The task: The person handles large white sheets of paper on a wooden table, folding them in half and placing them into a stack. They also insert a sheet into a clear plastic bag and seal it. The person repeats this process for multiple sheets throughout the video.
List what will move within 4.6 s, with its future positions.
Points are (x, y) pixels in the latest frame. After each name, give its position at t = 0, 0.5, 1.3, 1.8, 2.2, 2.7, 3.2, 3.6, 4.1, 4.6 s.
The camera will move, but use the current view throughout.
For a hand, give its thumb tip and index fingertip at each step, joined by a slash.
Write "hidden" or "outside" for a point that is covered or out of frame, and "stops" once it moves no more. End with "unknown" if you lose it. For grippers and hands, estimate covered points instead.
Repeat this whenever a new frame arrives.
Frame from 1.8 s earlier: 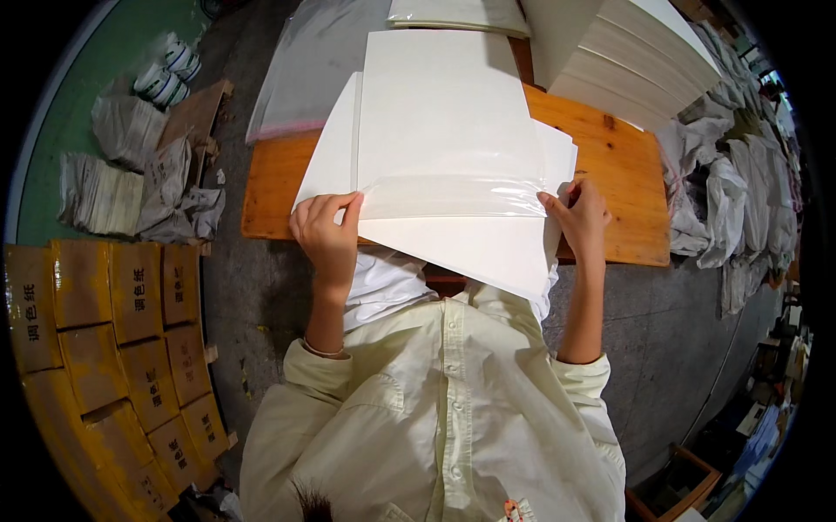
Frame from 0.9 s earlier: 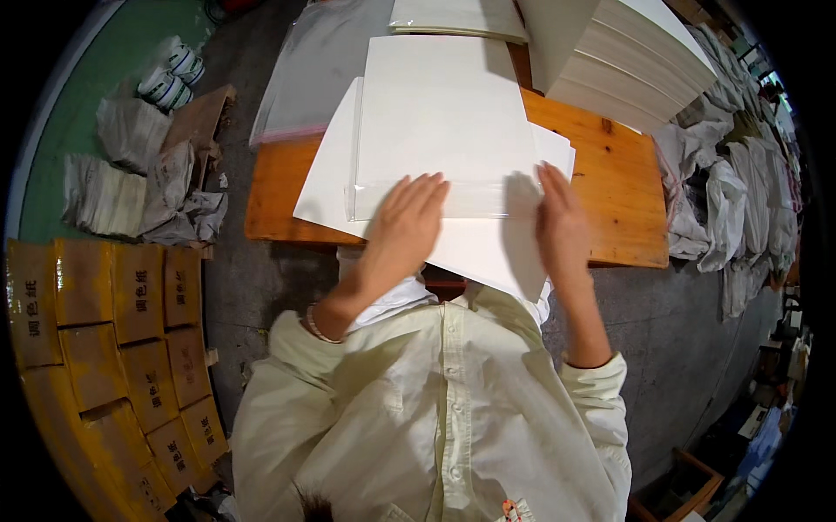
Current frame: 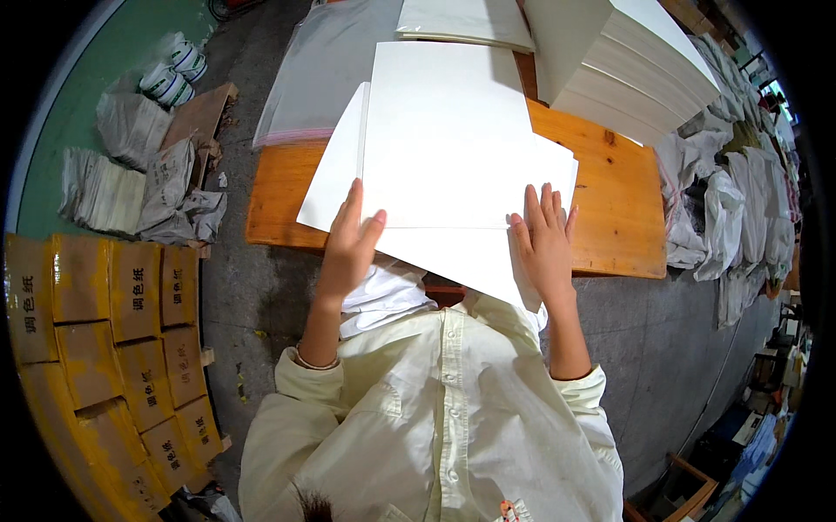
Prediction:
white paper pack in clear plastic bag: (447, 130) (448, 133) outside (466, 3) stops
left hand: (384, 215)/(357, 182) (371, 204)/(384, 192) (392, 14)/(397, 14) (406, 24)/(398, 25) (401, 30)/(401, 26) (403, 32)/(403, 32) (409, 43)/(404, 27) (408, 41)/(401, 26) (414, 39)/(402, 29) (389, 23)/(367, 10)
right hand: (514, 219)/(535, 191) (535, 214)/(546, 200) (538, 37)/(531, 42) (519, 36)/(517, 39) (507, 44)/(518, 44) (511, 43)/(514, 48) (498, 55)/(519, 52) (496, 50)/(516, 50) (493, 42)/(515, 48) (492, 46)/(505, 37)

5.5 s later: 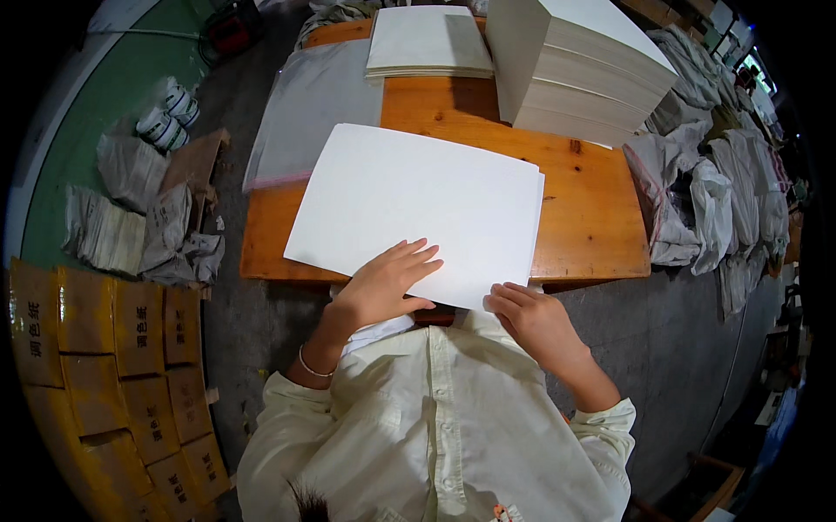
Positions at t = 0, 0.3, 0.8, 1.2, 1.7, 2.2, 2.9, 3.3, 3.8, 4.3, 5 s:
left hand: (429, 307)/(440, 262) (427, 288)/(433, 269) (430, 298)/(445, 274) (427, 302)/(434, 275) (415, 276)/(422, 265) (429, 300)/(445, 267) (420, 276)/(430, 263) (421, 279)/(433, 257) (426, 300)/(442, 268) (421, 274)/(436, 259) (418, 270)/(440, 255)
right hand: (504, 320)/(496, 297) (511, 295)/(510, 285) (503, 318)/(501, 289) (514, 304)/(512, 294) (511, 293)/(528, 266) (506, 315)/(501, 297) (515, 272)/(535, 256) (496, 321)/(490, 280) (504, 318)/(493, 274) (519, 278)/(527, 248) (504, 319)/(498, 284)

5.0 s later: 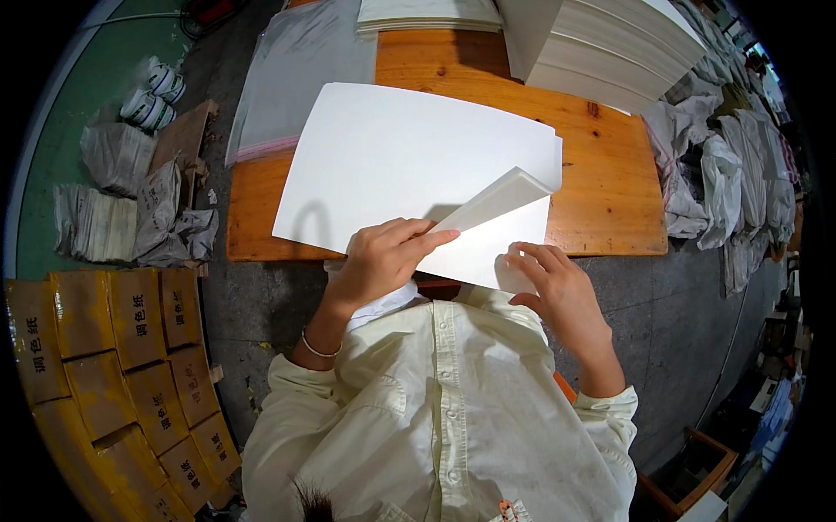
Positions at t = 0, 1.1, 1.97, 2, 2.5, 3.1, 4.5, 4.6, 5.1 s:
left hand: (427, 244)/(452, 229) (426, 250)/(447, 215) (425, 249)/(448, 220) (423, 250)/(448, 221) (422, 239)/(443, 217) (437, 277)/(457, 245) (437, 263)/(455, 249) (435, 261)/(454, 246) (423, 235)/(429, 219)
right hand: (521, 298)/(516, 261) (538, 260)/(542, 231) (538, 273)/(539, 253) (537, 275)/(536, 258) (517, 278)/(537, 239) (526, 289)/(524, 271) (532, 269)/(530, 261) (534, 265)/(531, 258) (562, 229)/(578, 198)

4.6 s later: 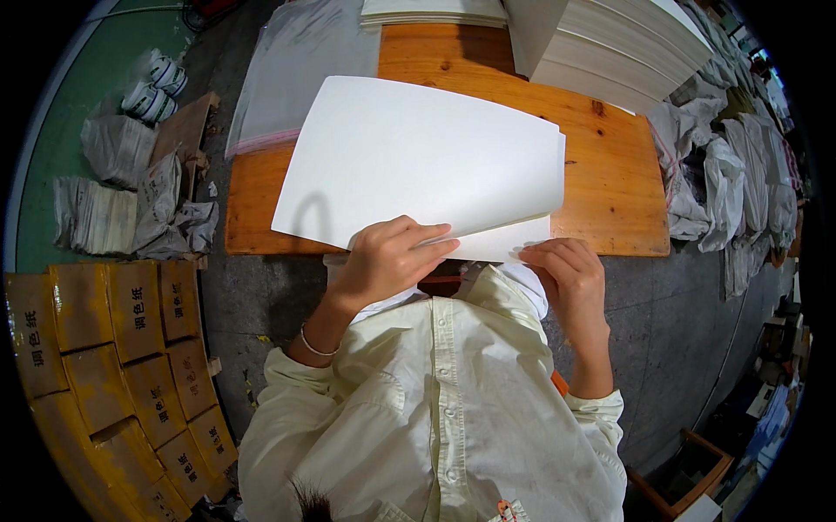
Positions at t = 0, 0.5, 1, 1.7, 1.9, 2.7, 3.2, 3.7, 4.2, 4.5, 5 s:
batch of large white paper sheets: (422, 163) (414, 163) (431, 157) (423, 162) (423, 162) (423, 162) (413, 193) (431, 181) (436, 152) (444, 105) (456, 90)
few large white paper sheets: hidden hidden outside outside outside outside (438, 167) (431, 178) (437, 151) (444, 103) hidden
left hand: (434, 258)/(454, 243) (422, 231)/(429, 215) (424, 252)/(457, 222) (428, 250)/(461, 231) (428, 251)/(461, 232) (438, 300)/(438, 264) (305, 124)/(307, 137) (312, 117)/(306, 139) (297, 142)/(301, 134) (266, 178)/(261, 154) (292, 172)/(294, 142)
right hand: (534, 264)/(532, 256) (564, 228)/(581, 197) (635, 67)/(643, 45) outside outside (699, 92)/(691, 80) (576, 159)/(574, 150) (562, 160)/(562, 145) (562, 156)/(599, 139) (625, 149)/(628, 135) (606, 155)/(609, 131)

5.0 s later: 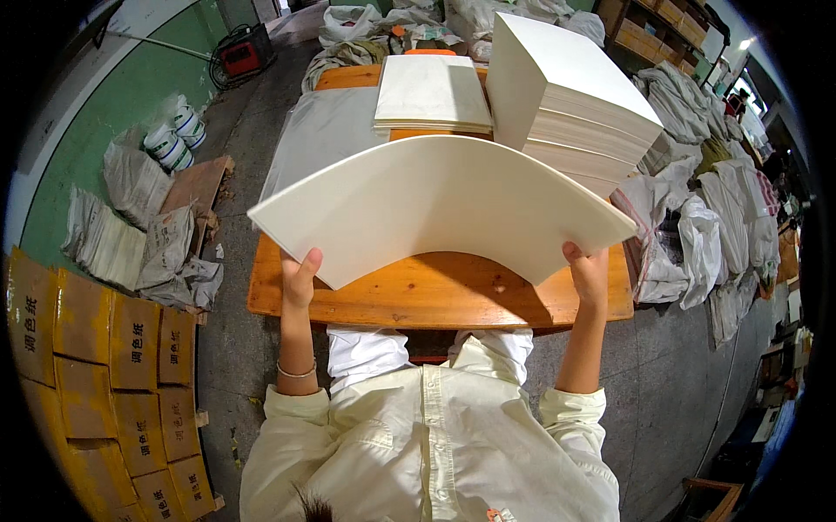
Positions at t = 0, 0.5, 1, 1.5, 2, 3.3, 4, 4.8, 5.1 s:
batch of large white paper sheets: (444, 196) (440, 190) (444, 188) (440, 205) (434, 252) stops
batch of large white paper sheets: hidden hidden hidden hidden (569, 68) (563, 47) (384, 143) (426, 248) (428, 249)
left hand: (315, 251)/(315, 226) (333, 244)/(327, 222) (329, 239)/(318, 219) (329, 234)/(326, 233) (353, 251)/(339, 239) (352, 286)/(356, 277) (266, 297)/(316, 228) (419, 372)/(435, 334) (418, 358)/(427, 333)
right hand: (558, 241)/(564, 221) (560, 231)/(564, 212) (543, 234)/(547, 215) (555, 230)/(557, 218) (583, 164)/(592, 144) (604, 81)/(590, 55) (533, 176)/(524, 172) (501, 301)/(494, 285) (502, 316)/(494, 296)

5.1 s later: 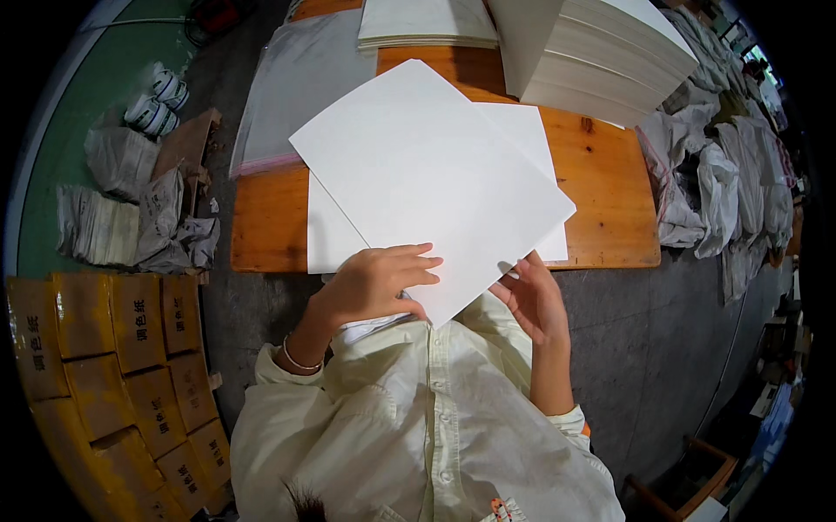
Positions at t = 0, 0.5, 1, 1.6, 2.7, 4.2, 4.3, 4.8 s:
left hand: (423, 311)/(432, 281) (416, 267)/(414, 265) (421, 273)/(428, 239) (424, 269)/(431, 257) (427, 284)/(450, 266) (422, 297)/(448, 264) (423, 293)/(444, 264) (424, 258)/(432, 246)
right hand: (519, 260)/(509, 235) (432, 323)/(433, 298) (437, 313)/(446, 289) (437, 311)/(451, 283) (458, 306)/(471, 280) (454, 305)/(466, 280) (455, 305)/(466, 279) (455, 313)/(466, 288)

